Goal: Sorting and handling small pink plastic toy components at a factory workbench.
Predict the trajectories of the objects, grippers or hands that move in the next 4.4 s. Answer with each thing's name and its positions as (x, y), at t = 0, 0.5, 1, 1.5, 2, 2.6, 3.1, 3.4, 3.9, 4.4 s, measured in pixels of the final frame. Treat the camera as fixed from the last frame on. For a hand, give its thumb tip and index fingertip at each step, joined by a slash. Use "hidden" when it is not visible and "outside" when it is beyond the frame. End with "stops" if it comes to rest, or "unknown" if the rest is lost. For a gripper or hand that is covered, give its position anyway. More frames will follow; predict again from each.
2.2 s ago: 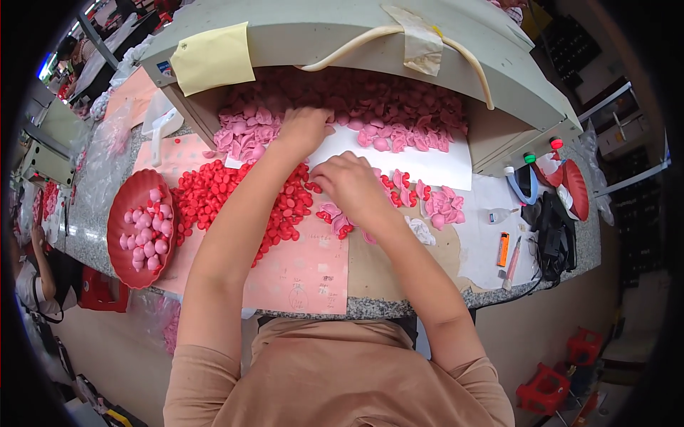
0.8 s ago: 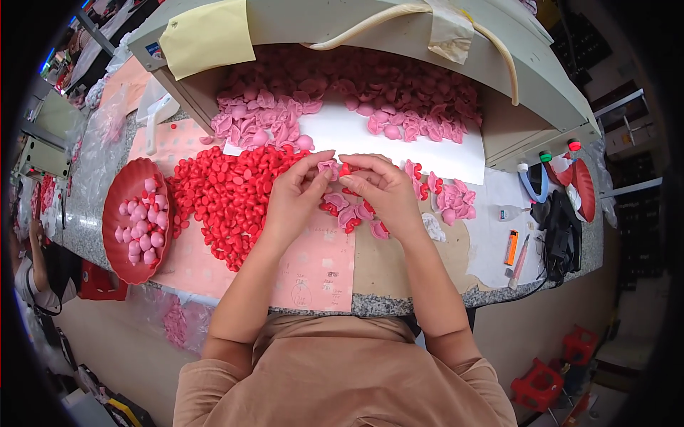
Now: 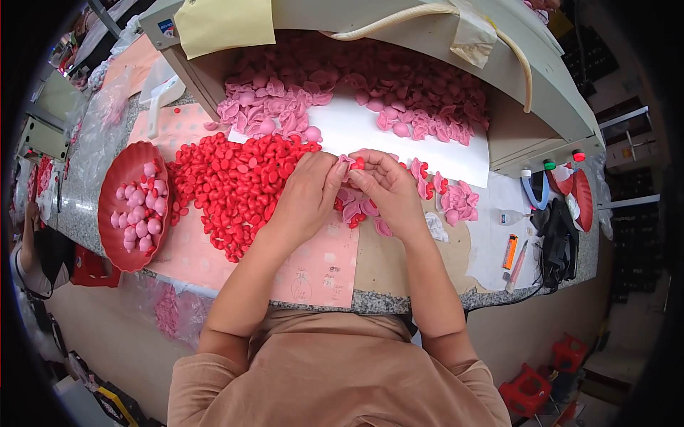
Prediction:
red plastic bow piece: hidden hidden hidden hidden hidden hidden hidden (394, 128) (362, 147) (379, 150)
left hand: (344, 168)/(339, 167) (347, 172)/(340, 174) (343, 173)/(338, 176) (339, 177)/(335, 179) (344, 146)/(327, 148) (335, 111)/(330, 106) (355, 104)/(361, 87) (366, 93)/(372, 86) (356, 146)/(360, 154) (340, 145)/(359, 137)
right hand: (355, 172)/(353, 158) (359, 174)/(355, 159) (357, 178)/(351, 164) (352, 181)/(345, 171) (404, 153)/(407, 133) (323, 182)/(328, 170) (334, 167)/(331, 150) (394, 142)/(401, 116) (367, 158)/(370, 137) (381, 155)/(377, 138)

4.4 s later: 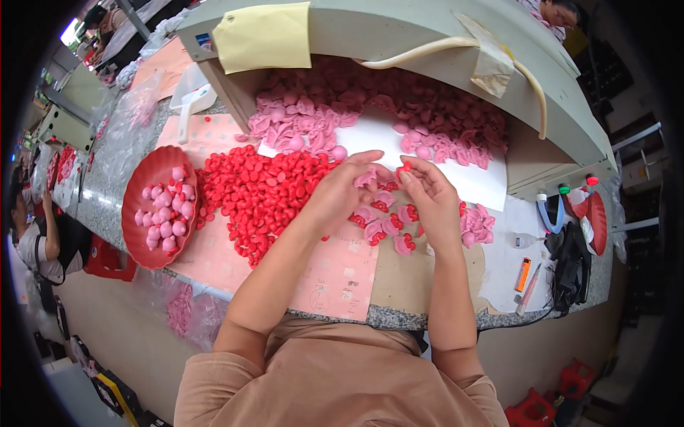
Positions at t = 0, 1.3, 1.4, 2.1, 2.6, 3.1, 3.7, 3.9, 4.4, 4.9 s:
pink plastic shell piece: (366, 179) (363, 167) (365, 170) (376, 173) (377, 174) (377, 177) (382, 190) (381, 190) (360, 184) hidden
red plastic bow piece: (403, 172) (390, 173) (386, 174) (387, 173) (386, 176) (386, 180) (395, 186) (395, 184) (363, 192) hidden
left hand: (366, 165)/(384, 158) (362, 165)/(365, 152) (363, 169)/(367, 157) (376, 174)/(365, 173) (375, 172)/(364, 181) (376, 176)/(363, 183) (377, 179)/(375, 191) (377, 179)/(374, 192) (363, 179)/(349, 178) (318, 132)/(311, 128)
right hand: (404, 177)/(402, 160) (395, 176)/(393, 160) (390, 180)/(387, 161) (391, 179)/(385, 166) (387, 181)/(379, 171) (385, 185)/(374, 182) (385, 190)/(373, 194) (385, 187)/(374, 191) (412, 171)/(411, 169) (350, 168)/(346, 158)

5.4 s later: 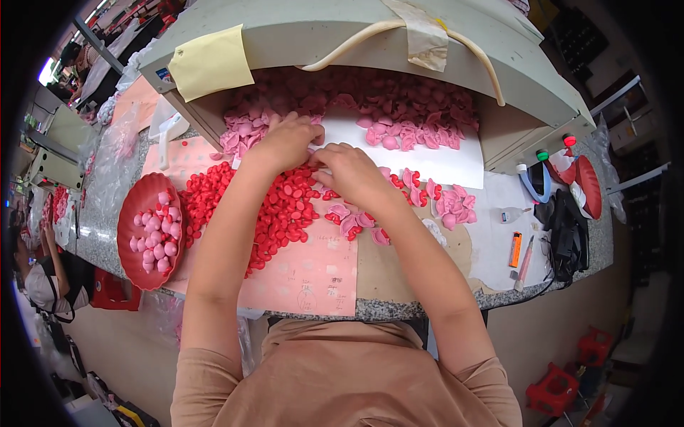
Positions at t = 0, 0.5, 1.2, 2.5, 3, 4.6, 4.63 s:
pink plastic shell piece: hidden (306, 124) (276, 168) (326, 182) (318, 170) (332, 172) (332, 172)
red plastic bow piece: hidden hidden hidden (356, 168) (371, 161) (346, 173) (348, 174)
left hand: (308, 152)/(313, 145) (310, 135)/(309, 122) (281, 145)/(282, 143) (340, 164)/(349, 177) (331, 168)/(341, 152) (333, 177)/(325, 180) (333, 177)/(326, 180)
right hand: (320, 173)/(321, 163) (312, 174)/(313, 163) (313, 156)/(315, 151) (351, 176)/(347, 163) (373, 164)/(368, 147) (347, 182)/(341, 169) (347, 182)/(341, 169)

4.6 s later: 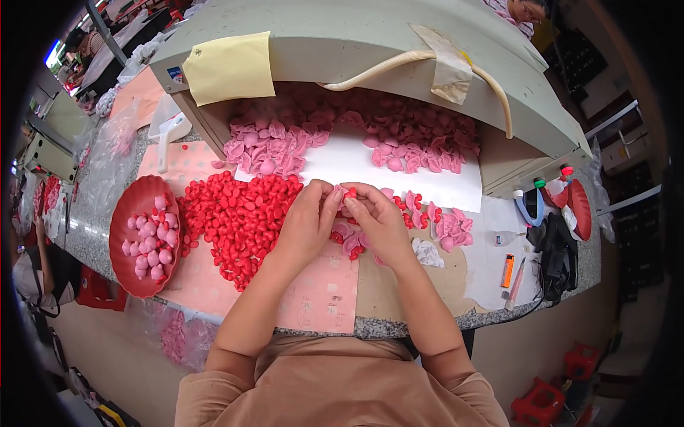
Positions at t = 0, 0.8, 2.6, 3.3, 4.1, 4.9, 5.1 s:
pink plastic shell piece: (340, 193) (342, 192) (327, 163) (335, 169) stops
red plastic bow piece: (351, 193) (351, 194) (332, 170) (334, 173) stops
pink plastic shell piece: hidden hidden hidden hidden (338, 196) (352, 195) (356, 197)
red plastic bow piece: hidden hidden hidden (339, 179) (362, 196) (374, 196) (373, 197)
left hand: (337, 196)/(328, 198) (339, 198)/(328, 201) (334, 158)/(315, 160) (325, 142)/(316, 135) (352, 191)/(356, 197) (340, 191)/(354, 186) (347, 197)/(355, 193)
right hand: (350, 202)/(344, 188) (348, 202)/(343, 193) (330, 212)/(331, 206) (344, 186)/(345, 172) (363, 203)/(361, 186) (380, 197)/(371, 182) (379, 200)/(369, 185)

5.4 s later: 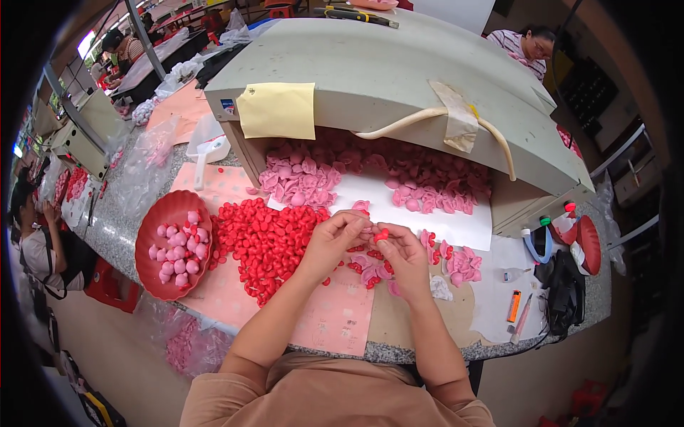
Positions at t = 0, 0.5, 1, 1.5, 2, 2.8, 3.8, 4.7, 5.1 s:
pink plastic shell piece: (367, 231) (365, 226) (369, 235) hidden hidden (377, 243) (379, 247) (348, 283) (348, 283)
red plastic bow piece: (382, 235) (383, 232) (377, 234) (380, 238) (382, 238) (384, 246) (386, 248) (349, 290) (349, 290)
left hand: (360, 224)/(366, 222) (361, 222)/(365, 211) (369, 232)/(369, 219) (371, 236)/(362, 236) (373, 238)/(365, 240) (370, 239)/(367, 249) (372, 240)/(366, 250) (338, 242)/(322, 241) (358, 175)/(354, 166)
right hand: (382, 243)/(380, 225) (384, 240)/(382, 224) (378, 241)/(376, 227) (378, 245)/(373, 233) (381, 243)/(375, 237) (377, 247)/(367, 258) (376, 251)/(368, 260) (334, 233)/(338, 227) (355, 230)/(360, 226)

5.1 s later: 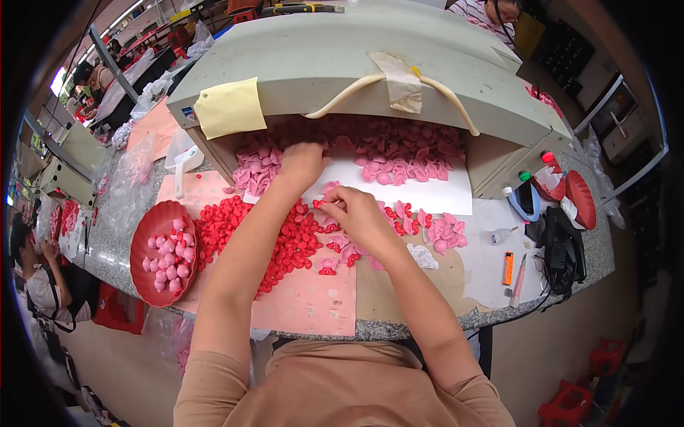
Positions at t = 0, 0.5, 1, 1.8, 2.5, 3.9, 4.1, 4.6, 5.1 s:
pink plastic shell piece: hidden (322, 167) (326, 183) (333, 208) (342, 215) (350, 223) (351, 222) (337, 243) hidden
red plastic bow piece: (318, 204) (374, 191) (347, 205) (354, 210) (353, 215) (363, 228) (362, 226) (336, 252) (335, 246)
left hand: (328, 159)/(324, 151) (320, 157)/(325, 167) (347, 210)/(345, 215) (334, 208)/(336, 191) (340, 213)/(338, 193) (346, 226)/(343, 229) (344, 225)/(340, 229) (335, 243)/(325, 237) (293, 187)/(289, 184)
right hand: (329, 211)/(334, 207) (383, 197)/(375, 184) (358, 216)/(352, 203) (357, 219)/(352, 204) (353, 224)/(350, 207) (350, 233)/(345, 232) (351, 230)/(346, 231) (379, 208)/(374, 205) (322, 206)/(317, 198)

